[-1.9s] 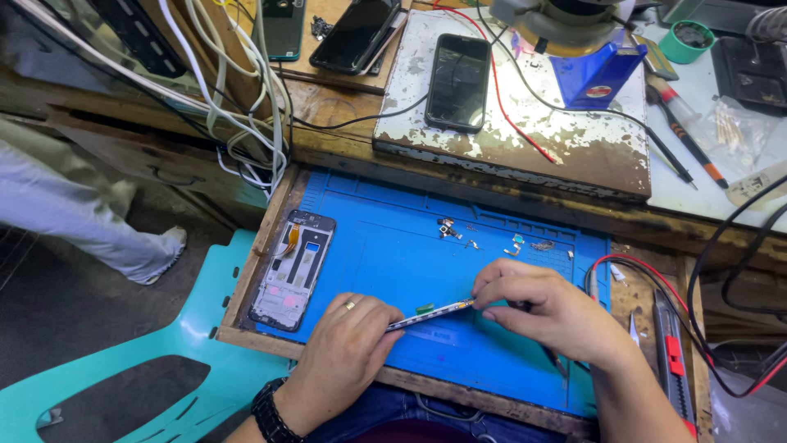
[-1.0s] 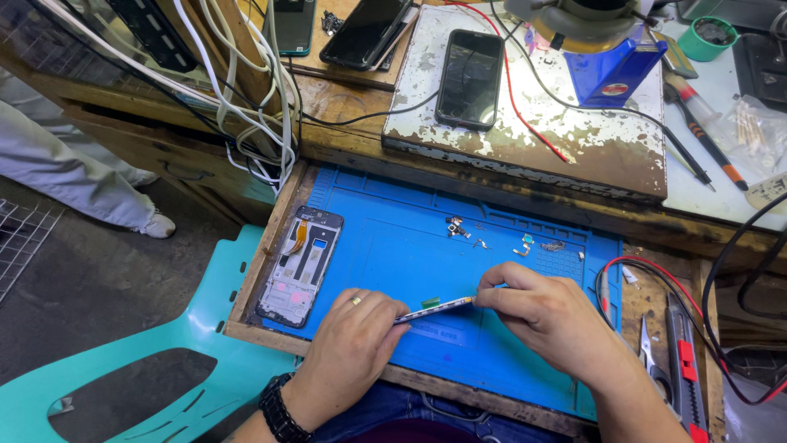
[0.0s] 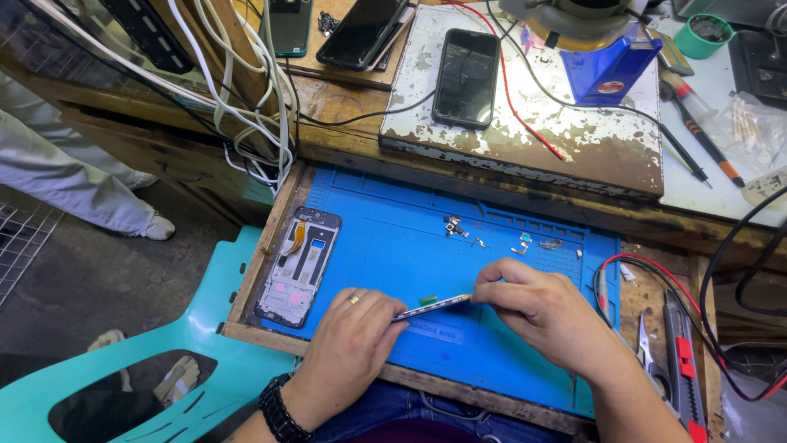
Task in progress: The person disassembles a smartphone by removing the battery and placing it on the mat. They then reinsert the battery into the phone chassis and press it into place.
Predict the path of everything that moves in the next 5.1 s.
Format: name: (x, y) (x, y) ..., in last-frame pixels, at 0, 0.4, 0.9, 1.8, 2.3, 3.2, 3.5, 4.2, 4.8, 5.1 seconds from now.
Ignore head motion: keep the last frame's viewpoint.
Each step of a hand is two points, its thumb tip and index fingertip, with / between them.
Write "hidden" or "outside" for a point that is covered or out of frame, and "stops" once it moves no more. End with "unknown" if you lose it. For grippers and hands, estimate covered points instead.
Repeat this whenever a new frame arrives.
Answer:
opened smartphone chassis: (427, 308) (433, 319) (448, 329) (439, 334) stops
white phone battery with yellow edges: hidden (431, 315) (440, 330) (435, 335) stops
left hand: (402, 328)/(400, 312) (407, 346)/(405, 330) (409, 372)/(416, 355) (402, 373)/(403, 359) stops
right hand: (495, 311)/(477, 297) (489, 335)/(478, 309) (504, 334)/(492, 328) (478, 349)/(476, 339) (472, 347)/(476, 340) (500, 376)/(477, 340) (493, 380)/(470, 341) (488, 384)/(470, 340) (479, 374)/(470, 344) (476, 372)/(469, 342)

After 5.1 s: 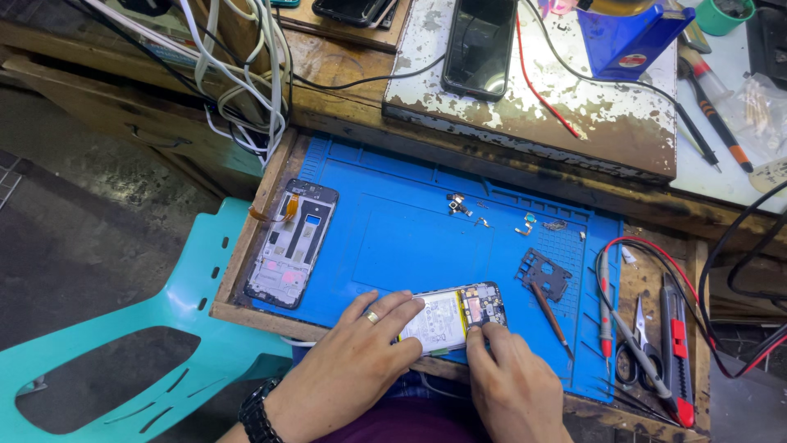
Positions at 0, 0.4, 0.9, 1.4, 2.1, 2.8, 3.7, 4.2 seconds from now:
left hand: (402, 362)/(403, 350) (406, 362)/(404, 350) (401, 376)/(403, 357) (399, 374)/(397, 354) (403, 376)/(399, 353) (406, 379)/(402, 341) (373, 363)/(385, 327) (384, 369)/(387, 351)
right hand: (477, 359)/(471, 329) (489, 365)/(483, 328) (484, 342)/(477, 324) (481, 342)/(477, 323) (478, 342)/(479, 323) stops

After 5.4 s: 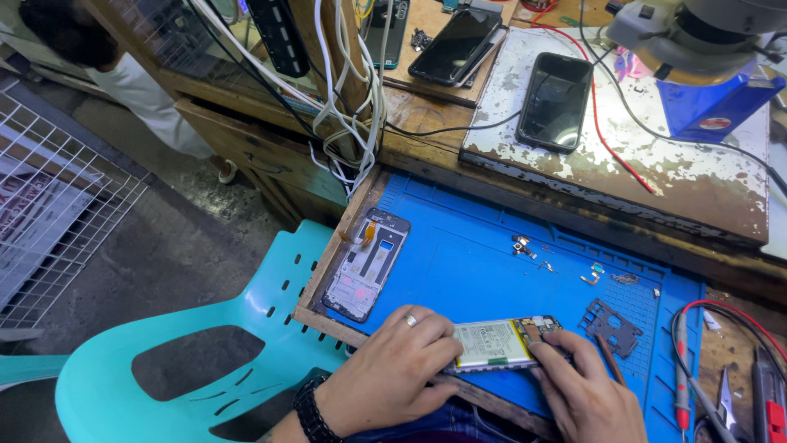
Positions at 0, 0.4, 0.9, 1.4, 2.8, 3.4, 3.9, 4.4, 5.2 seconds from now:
opened smartphone chassis: (496, 345) (496, 332) (499, 317) (502, 323) (508, 356) (505, 356) (513, 356) (519, 355) (512, 354)
white phone battery with yellow edges: (488, 343) hidden hidden hidden (503, 354) stops
left hand: (453, 395)/(454, 357) (477, 358)/(474, 335) (459, 330)/(453, 313) (457, 342)/(456, 320) (466, 393)/(478, 353) (471, 406)/(469, 362) (474, 395)/(468, 362) (480, 389)/(474, 355) (470, 392)/(481, 345)
right hand: (536, 373)/(534, 345) (532, 350)/(530, 327) (544, 315)/(533, 305) (544, 331)/(533, 325) (560, 364)/(527, 332) (546, 349)/(522, 325) (572, 351)/(547, 337) (601, 371)/(565, 333) (573, 386)/(561, 336)

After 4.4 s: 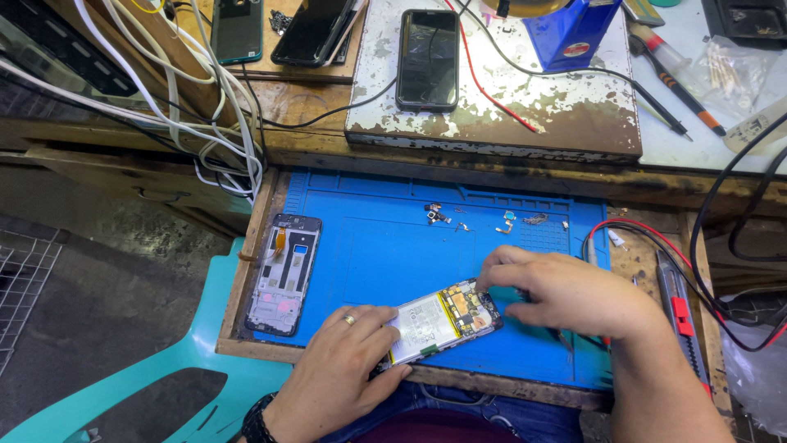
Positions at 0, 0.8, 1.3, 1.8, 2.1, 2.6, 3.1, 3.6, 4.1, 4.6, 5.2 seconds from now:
opened smartphone chassis: (437, 325) (432, 326) (429, 328) (428, 327) (428, 327) (426, 322) (420, 308) (422, 304) (418, 307) (418, 301) (416, 296)
white phone battery with yellow edges: (423, 327) (421, 329) (419, 330) (419, 330) (420, 328) (417, 324) (410, 308) (409, 305) (407, 306) hidden hidden
left hand: (405, 371)/(393, 339) (400, 376)/(399, 327) (400, 376)/(396, 335) (398, 377)/(398, 333) (398, 373)/(399, 337) (395, 367)/(395, 333) (387, 345)/(378, 319) (380, 337)/(375, 322) (378, 337)/(374, 323) (377, 324)/(370, 312) (378, 320)/(371, 309)
right hand: (513, 316)/(477, 290) (492, 338)/(475, 294) (495, 342)/(477, 305) (492, 342)/(476, 308) (492, 351)/(473, 306) (499, 340)/(481, 311) (486, 305)/(478, 289) (495, 305)/(482, 290) (472, 314)/(461, 297) (470, 298)/(461, 284) (470, 294)/(461, 283)

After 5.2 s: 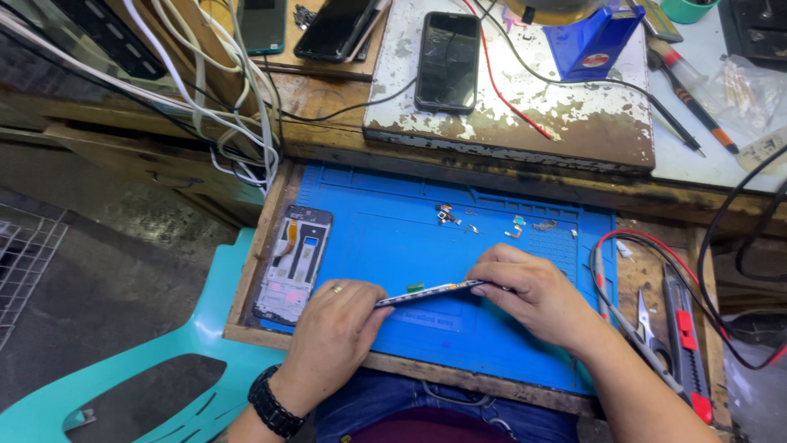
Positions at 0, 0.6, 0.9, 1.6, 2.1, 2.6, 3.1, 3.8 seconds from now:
left hand: (388, 313)/(381, 301) (383, 313)/(375, 306) (384, 319)/(374, 310) stops

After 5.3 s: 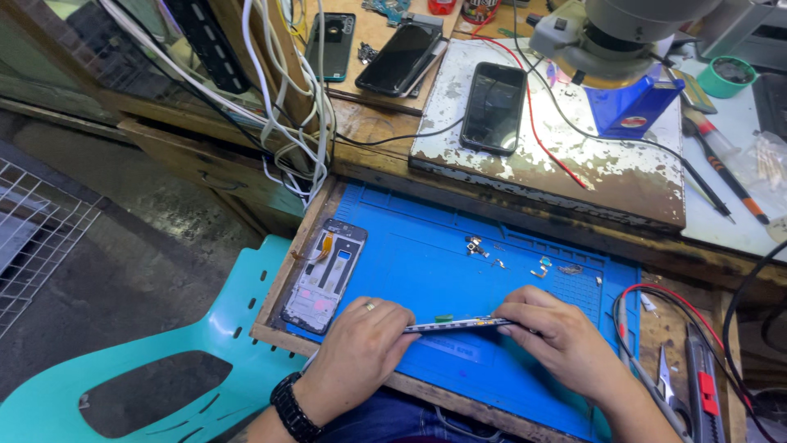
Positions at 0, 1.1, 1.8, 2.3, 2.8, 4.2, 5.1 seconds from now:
opened smartphone chassis: (450, 325) (450, 351) (450, 354) (445, 354) (447, 352) (458, 354) (451, 360)
white phone battery with yellow edges: hidden (439, 350) (439, 352) (434, 353) (436, 351) (454, 348) (445, 257)
white charging cable: (307, 357) (307, 357) (307, 357) (376, 346) (307, 332) stops
left hand: (415, 340)/(406, 329) (400, 376)/(404, 366) (390, 384)/(397, 333) (381, 363)/(385, 343) (396, 368)/(398, 333) (440, 368)/(435, 356) (430, 264)/(425, 260)
right hand: (506, 332)/(498, 320) (509, 394)/(492, 365) (499, 396)/(494, 372) (466, 387)/(460, 362) (504, 356)/(500, 339) (493, 359)/(495, 344) (501, 403)/(485, 337)

